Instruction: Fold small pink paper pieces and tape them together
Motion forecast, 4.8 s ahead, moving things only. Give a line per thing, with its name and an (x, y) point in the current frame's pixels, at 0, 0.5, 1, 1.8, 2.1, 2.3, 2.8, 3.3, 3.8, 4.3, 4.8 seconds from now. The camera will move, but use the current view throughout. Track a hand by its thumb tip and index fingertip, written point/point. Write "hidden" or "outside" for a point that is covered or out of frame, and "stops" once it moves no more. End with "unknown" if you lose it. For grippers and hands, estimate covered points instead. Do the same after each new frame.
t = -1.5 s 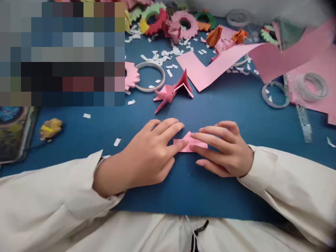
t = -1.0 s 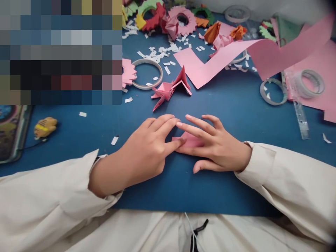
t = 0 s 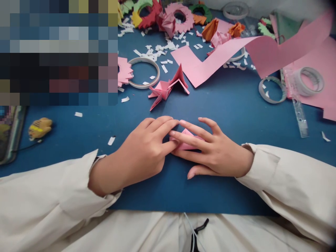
small folded pink paper triangle: (187, 140) (186, 140) (186, 141) (195, 147) (188, 161) (189, 160) (188, 163) (185, 163) (176, 171) (191, 140) (187, 134)
left hand: (166, 142)/(175, 142) (166, 141)/(179, 139) (171, 146)/(182, 141) (181, 152)/(176, 157) (188, 151)/(183, 165) (188, 149)/(184, 163) (187, 155)/(181, 168) (185, 152)/(181, 164) (186, 148)/(182, 160) (179, 137)/(177, 146) (174, 138)/(168, 143)
right hand: (186, 180)/(175, 149) (194, 170)/(199, 158) (198, 158)/(203, 156) (199, 143)/(201, 149) (197, 158)/(199, 165) (206, 157)/(204, 167) (196, 160)/(203, 166) (191, 155)/(201, 164) (186, 164)/(195, 168) (195, 144)/(205, 150) (198, 134)/(202, 138)

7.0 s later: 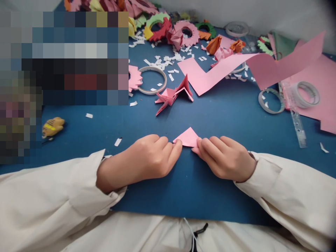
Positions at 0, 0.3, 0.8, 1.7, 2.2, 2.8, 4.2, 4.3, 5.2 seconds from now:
left hand: (172, 147)/(179, 141) (174, 147)/(180, 142) (173, 147)/(178, 143) (173, 147)/(177, 145) (178, 142)/(178, 142) (175, 140)/(181, 138) (173, 152)/(181, 146) (172, 151)/(181, 144) (174, 158)/(174, 148)
right hand: (194, 152)/(200, 149) (195, 150)/(203, 152) (197, 149)/(202, 152) (201, 151)/(195, 146) (198, 141)/(197, 139) (199, 139)/(195, 138) (195, 149)/(198, 146) (195, 150)/(198, 146) (191, 157)/(191, 143)

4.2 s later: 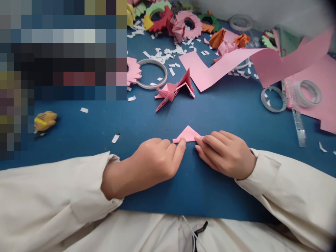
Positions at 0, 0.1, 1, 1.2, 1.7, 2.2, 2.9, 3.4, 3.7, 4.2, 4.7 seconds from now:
small folded pink paper triangle: (188, 135) (188, 135) (189, 135) (189, 135) (189, 134) (194, 135) (211, 140) (211, 140) (209, 151) (200, 145) (204, 141)
left hand: (173, 150)/(182, 143) (173, 148)/(182, 142) (174, 156)/(174, 146) (174, 155)/(172, 150) (172, 140)/(171, 147) (180, 144)/(175, 146) (202, 143)/(195, 161) (200, 150)/(198, 164) (202, 146)/(198, 165) (205, 153)/(197, 163) (204, 146)/(194, 165)
right hand: (196, 147)/(199, 144) (196, 148)/(199, 144) (192, 155)/(192, 141) (198, 148)/(204, 138) (199, 140)/(199, 137) (204, 136)/(202, 134) (204, 142)/(209, 140) (204, 143)/(208, 140) (212, 152)/(202, 147) (204, 150)/(201, 137) (208, 149)/(212, 160)

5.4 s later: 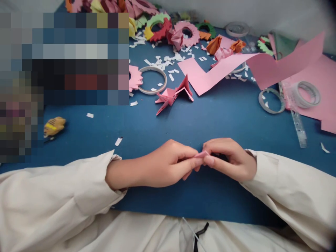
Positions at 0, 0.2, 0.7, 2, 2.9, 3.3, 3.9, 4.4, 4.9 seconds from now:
small folded pink paper triangle: (202, 155) (201, 158) (206, 137) (196, 137) (205, 141) (209, 143) (190, 133) (193, 132) (207, 110)
bunch of folded pink paper pieces: (174, 94) (174, 94) (174, 94) (208, 106) (207, 118) (205, 117) (203, 114) (214, 116) (221, 119)
thin white tape roll: (152, 80) (152, 80) (152, 80) (152, 80) (152, 80) (152, 80) (188, 104) (170, 97) (168, 101)
spiky pink paper half ring: (135, 78) (135, 78) (135, 78) (135, 78) (135, 78) (135, 78) (179, 101) (162, 93) (175, 111)
left hand: (206, 160)/(193, 176) (199, 163)/(191, 178) (189, 123)/(177, 122) (193, 144)/(204, 127) (211, 156)/(221, 145) (203, 144)/(223, 131) (183, 119)/(184, 111) (175, 107)/(177, 102) (182, 112)/(173, 93)
right hand: (203, 159)/(205, 168) (202, 160)/(199, 169) (206, 143)/(212, 153) (200, 128)/(213, 97) (224, 112)/(208, 100) (209, 141)/(208, 109) (196, 138)/(197, 134) (193, 144)/(197, 121) (213, 116)/(211, 114)

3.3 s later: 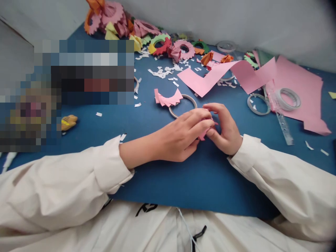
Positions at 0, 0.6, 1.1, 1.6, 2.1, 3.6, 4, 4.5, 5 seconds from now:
small folded pink paper triangle: (203, 136) (187, 131) (189, 129) (202, 111) (202, 111) (206, 110) stops
bunch of folded pink paper pieces: (200, 115) (198, 114) (207, 115) (214, 119) (218, 112) (226, 113) stops
thin white tape roll: (183, 107) (185, 105) (170, 99) (167, 102) (157, 105) (186, 120) (174, 109) (179, 112) (184, 128)
spiky pink paper half ring: (169, 100) (177, 103) (163, 96) (174, 111) (186, 128) (184, 122) stops
left hand: (198, 138)/(214, 126) (180, 118)/(182, 112) (173, 108)/(175, 104) (180, 112)/(172, 96) (193, 127)/(191, 114) (197, 139)/(190, 135) (189, 128)/(185, 129) (193, 133)/(184, 134) (191, 140)/(188, 146)
right hand: (203, 134)/(202, 108) (193, 135)/(193, 132) (189, 141)/(193, 120) (207, 116)/(206, 115) (208, 120)/(201, 111) (200, 146)/(203, 126) (202, 146)/(191, 131) (204, 144)/(196, 132) (203, 152)/(197, 144)

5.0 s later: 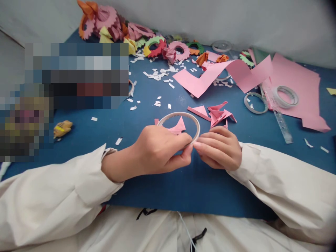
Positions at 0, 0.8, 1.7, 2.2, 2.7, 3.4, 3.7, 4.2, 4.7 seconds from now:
thin white tape roll: (178, 130) (188, 145) (192, 155) (184, 133) (179, 131) (155, 103) stops
left hand: (186, 143)/(184, 149) (197, 159)/(196, 165) (201, 164)/(195, 182) (197, 163)/(199, 149) (187, 142)/(193, 154) (173, 107)/(173, 121) (187, 133)/(190, 143) (188, 134)/(190, 144) (186, 134)/(190, 147)
right hand: (200, 154)/(192, 146) (203, 163)/(200, 162) (211, 172)/(207, 174) (206, 159)/(207, 160) (198, 190)/(189, 164) (212, 127)/(188, 120) (217, 132)/(183, 129) (216, 135)/(181, 134) (215, 130)/(183, 137)

